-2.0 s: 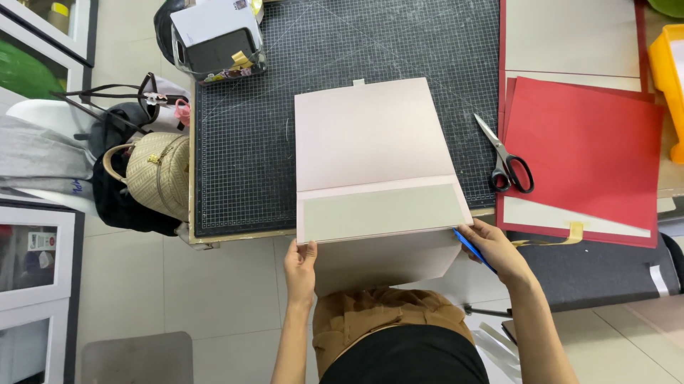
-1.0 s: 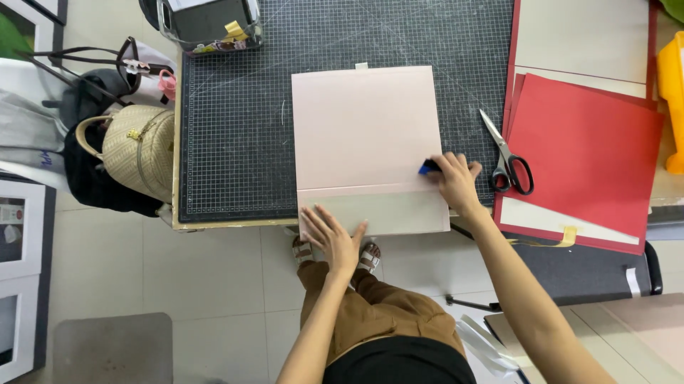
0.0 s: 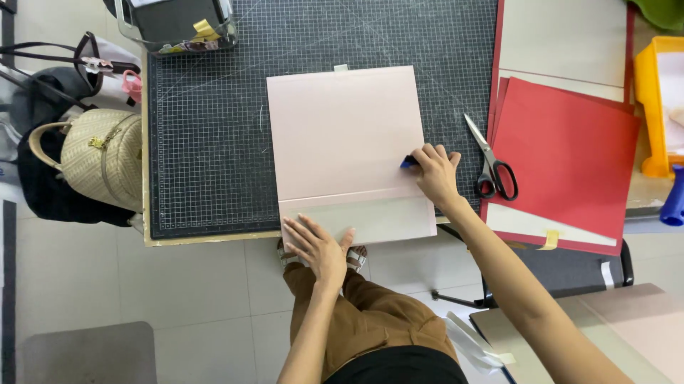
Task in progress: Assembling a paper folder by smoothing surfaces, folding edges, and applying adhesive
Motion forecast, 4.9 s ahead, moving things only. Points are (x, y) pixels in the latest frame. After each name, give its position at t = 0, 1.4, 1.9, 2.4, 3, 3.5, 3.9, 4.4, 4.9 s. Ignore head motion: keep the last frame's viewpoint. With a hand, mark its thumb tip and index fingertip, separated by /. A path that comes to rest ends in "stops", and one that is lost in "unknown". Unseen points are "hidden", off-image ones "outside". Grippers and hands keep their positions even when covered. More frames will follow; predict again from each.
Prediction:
blue squeegee: (411, 162) (374, 181) (358, 161) (348, 166) (343, 167) (300, 174) (286, 187) (280, 131) (269, 68)
right hand: (412, 167)/(415, 162) (379, 182)/(379, 182) (361, 167)/(363, 160) (352, 170)/(352, 164) (348, 170)/(346, 166) (310, 176)/(292, 165) (291, 192)/(270, 179) (298, 131)/(266, 119) (282, 70)/(256, 54)

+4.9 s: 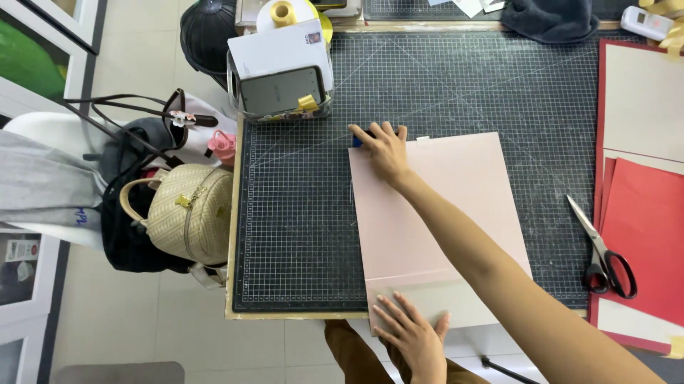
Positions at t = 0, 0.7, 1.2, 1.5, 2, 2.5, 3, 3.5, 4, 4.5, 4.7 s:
blue squeegee: (361, 139) (376, 162) (419, 259) (414, 174) (410, 132) (428, 200) (417, 137) (452, 238) (437, 130) (470, 231) (462, 170)
right hand: (373, 140)/(351, 126) (389, 164)/(373, 153) (430, 263)/(416, 250) (421, 178)/(413, 163) (411, 133)/(406, 122) (431, 202)/(428, 193) (427, 140)/(419, 133) (457, 239)/(452, 231) (441, 129)/(436, 119) (479, 231)/(471, 224) (473, 170)/(464, 165)

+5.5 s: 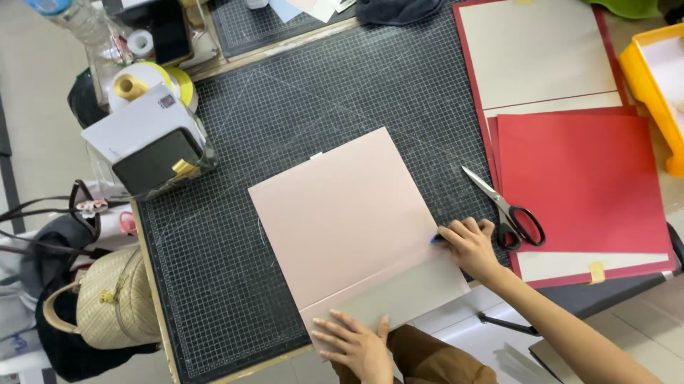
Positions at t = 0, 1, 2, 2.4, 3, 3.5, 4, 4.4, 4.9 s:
pink folder cover: (356, 246) (362, 247) (360, 241) (367, 250) (375, 296) (376, 314) (372, 306) (368, 272) (372, 252)
blue squeegee: (438, 239) (381, 124) (388, 115) stops
left hand: (387, 315)/(330, 313) (390, 315)/(334, 315) (344, 345)/(304, 354) (324, 356)/(327, 345) outside/(308, 370) outside/(300, 370) outside/(298, 364) (332, 367)/(311, 335) (333, 250)/(322, 219)
right hand: (452, 233)/(441, 234) (387, 123)/(379, 120) (479, 246)/(466, 247) (463, 277)/(460, 266) (484, 322)/(476, 298) (473, 373)/(473, 313) (467, 358)/(474, 301) (456, 294)/(465, 259) (410, 172)/(417, 160)

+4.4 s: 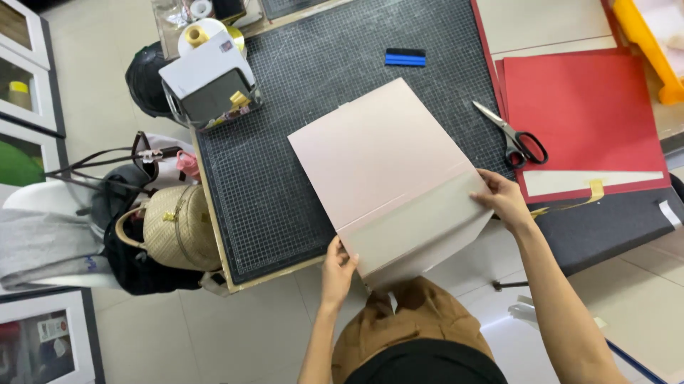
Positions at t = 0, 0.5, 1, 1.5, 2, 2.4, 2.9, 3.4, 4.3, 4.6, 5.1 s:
pink folder cover: (389, 185) (392, 175) (391, 174) (386, 170) (383, 168) (384, 166) (388, 162) stops
blue squeegee: (405, 58) (405, 58) (404, 61) (453, 187) (474, 172) (471, 174) (419, 194) (374, 208) (352, 214) stops
left hand: (359, 256)/(341, 234) (359, 167)/(350, 143) stops
right hand: (466, 197)/(473, 169) (425, 110)/(431, 100) (401, 73)/(406, 60) (450, 194)/(459, 176) (469, 173)/(483, 160) (466, 177)/(479, 164) (415, 200)/(426, 189) (372, 217)/(381, 203) (353, 224)/(358, 211) stops

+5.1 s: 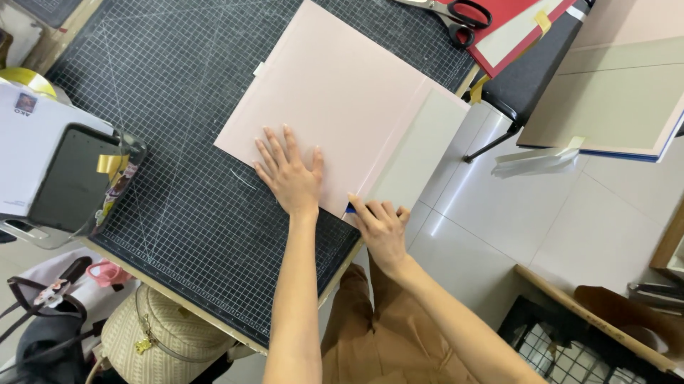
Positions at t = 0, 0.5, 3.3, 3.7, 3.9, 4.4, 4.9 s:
pink folder cover: (342, 124) (343, 121) outside outside outside outside (682, 8)
blue squeegee: (353, 208) (352, 210) (438, 57) stops
right hand: (356, 213)/(355, 197) (353, 216)/(354, 199) outside outside outside outside (680, 46)/outside

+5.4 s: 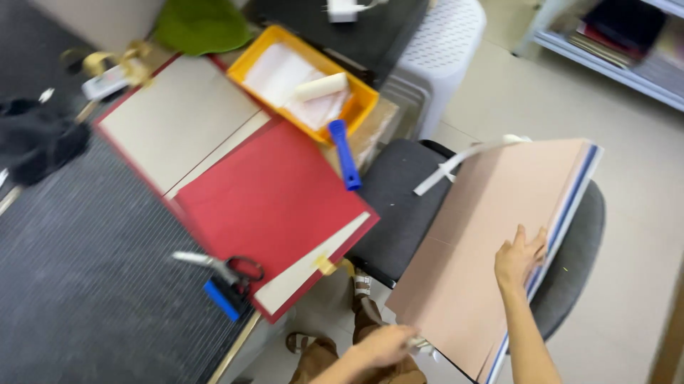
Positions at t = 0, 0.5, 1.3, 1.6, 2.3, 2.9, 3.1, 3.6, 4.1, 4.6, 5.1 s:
pink folder cover: (486, 251) (486, 199) stops
red folder cover with gold ribbon: (230, 176) (230, 176) (227, 180) (226, 171) (177, 166) outside outside outside outside outside outside
red paper sheets: (267, 203) (267, 203) (282, 204) (276, 204) (281, 184) (272, 194) stops
left hand: (403, 347)/(415, 339) (227, 351)/(228, 331) (226, 249)/(212, 238) (210, 232)/(209, 229) (106, 193)/(112, 200) outside outside outside outside outside outside
right hand: (508, 243)/(513, 226) (321, 206)/(360, 184) (340, 203)/(367, 187) (332, 197)/(356, 189) (337, 203)/(346, 195) (291, 220)/(309, 196) (148, 267)/(157, 261) outside (167, 357)/(145, 351) outside/(186, 351) outside/(214, 372)

